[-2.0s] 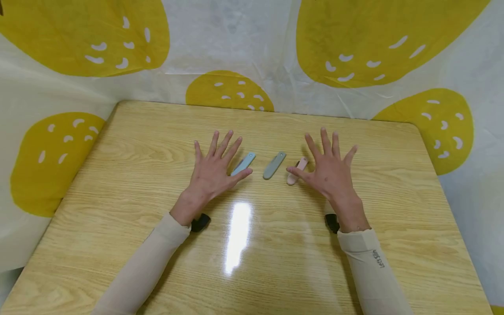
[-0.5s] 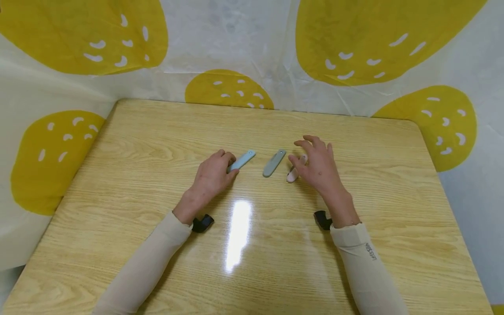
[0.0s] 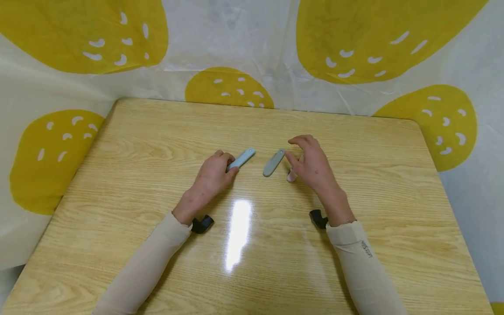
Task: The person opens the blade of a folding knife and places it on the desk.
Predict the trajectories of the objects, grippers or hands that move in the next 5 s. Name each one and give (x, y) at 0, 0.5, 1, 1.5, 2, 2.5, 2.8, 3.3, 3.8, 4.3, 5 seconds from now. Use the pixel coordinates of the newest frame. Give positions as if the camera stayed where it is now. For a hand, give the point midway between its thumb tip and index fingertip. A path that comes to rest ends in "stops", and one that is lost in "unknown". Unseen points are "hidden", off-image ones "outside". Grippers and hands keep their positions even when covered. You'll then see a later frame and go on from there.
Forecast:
light blue folding knife: (242, 159) (248, 157) (254, 158) (256, 158) (260, 155) (256, 159) (255, 159) (257, 159) (258, 164) (261, 165) (258, 159)
left hand: (241, 166) (248, 163) (253, 164) (255, 165) (257, 162) (255, 161) (255, 160) (255, 161) (253, 164) (248, 162) (246, 153)
right hand: (293, 148) (281, 146) (276, 142) (271, 148) (273, 146) (267, 147) (266, 145) (268, 147) (267, 152) (267, 158) (267, 149)

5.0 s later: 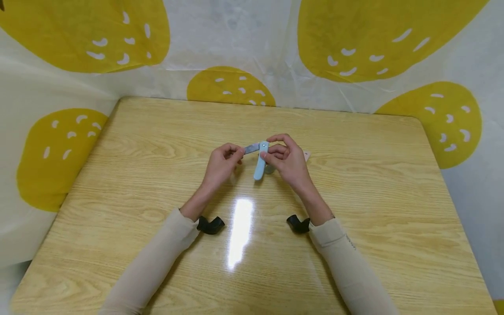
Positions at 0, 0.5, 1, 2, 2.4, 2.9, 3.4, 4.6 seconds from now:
light blue folding knife: (260, 157) (263, 158) (262, 160) (257, 163) (256, 166) (256, 164) (254, 157) (246, 150)
left hand: (248, 151) (248, 152) (245, 150) (245, 146) (246, 146) (250, 144) (250, 143) (242, 164)
right hand: (269, 147) (269, 150) (266, 156) (260, 162) (259, 165) (259, 163) (259, 154) (267, 131)

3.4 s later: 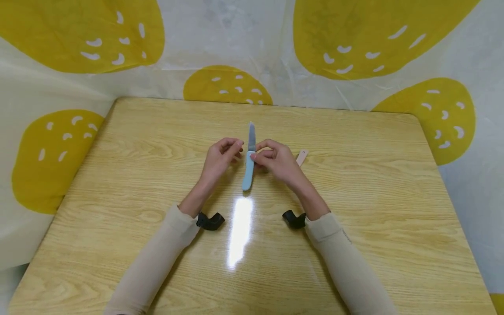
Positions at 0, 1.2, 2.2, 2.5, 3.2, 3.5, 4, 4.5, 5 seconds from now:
light blue folding knife: (250, 157) (242, 150) (237, 160) (236, 158) (237, 154) stops
gray-green folding knife: (269, 165) (269, 165) (269, 165) (269, 165) (269, 165) (271, 161) (271, 160) (272, 154) (274, 149)
left hand: (247, 142) (239, 163) (234, 168) (233, 168) (260, 161) (268, 166) (271, 168) (271, 163) (272, 156)
right hand: (257, 154) (264, 130) (261, 138) (273, 137) (284, 144) (286, 147) (285, 149) (282, 141) (285, 139)

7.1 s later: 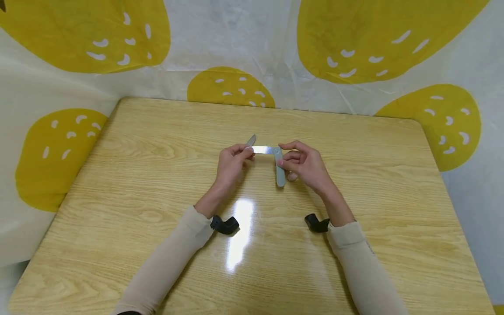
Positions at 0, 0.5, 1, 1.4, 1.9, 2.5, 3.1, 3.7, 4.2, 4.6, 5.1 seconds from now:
gray-green folding knife: (278, 157) (271, 163) (269, 168) (267, 168) (272, 148) (267, 158) (263, 164) (263, 164) (266, 159) stops
pink folding knife: (293, 176) (293, 176) (293, 176) (293, 176) (293, 176) (293, 176) (293, 176) (293, 176) (293, 176) (293, 176) (299, 165)
left hand: (258, 149) (257, 145) (262, 145) (267, 146) (267, 161) (263, 174) (261, 180) (260, 179) (271, 170) (286, 173) (294, 175)
right hand: (284, 155) (279, 163) (275, 168) (273, 162) (279, 148) (287, 139) (279, 143) (280, 143) (296, 143) (311, 147) (313, 153)

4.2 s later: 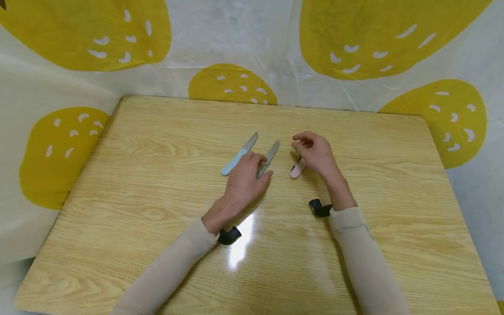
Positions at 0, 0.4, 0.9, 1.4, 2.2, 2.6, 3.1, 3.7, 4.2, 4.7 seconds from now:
pink folding knife: (298, 168) (298, 168) (301, 165) (301, 166) (303, 158) (302, 160) (305, 162) (307, 153) (302, 157) (298, 166)
left hand: (273, 168) (288, 171) (296, 173) (297, 174) (299, 163) (294, 163) (286, 155) (287, 147) (281, 143) (284, 144)
right hand: (299, 141) (313, 144) (316, 151) (313, 154) (312, 146) (309, 148) (308, 152) (310, 146) (305, 155) (300, 164)

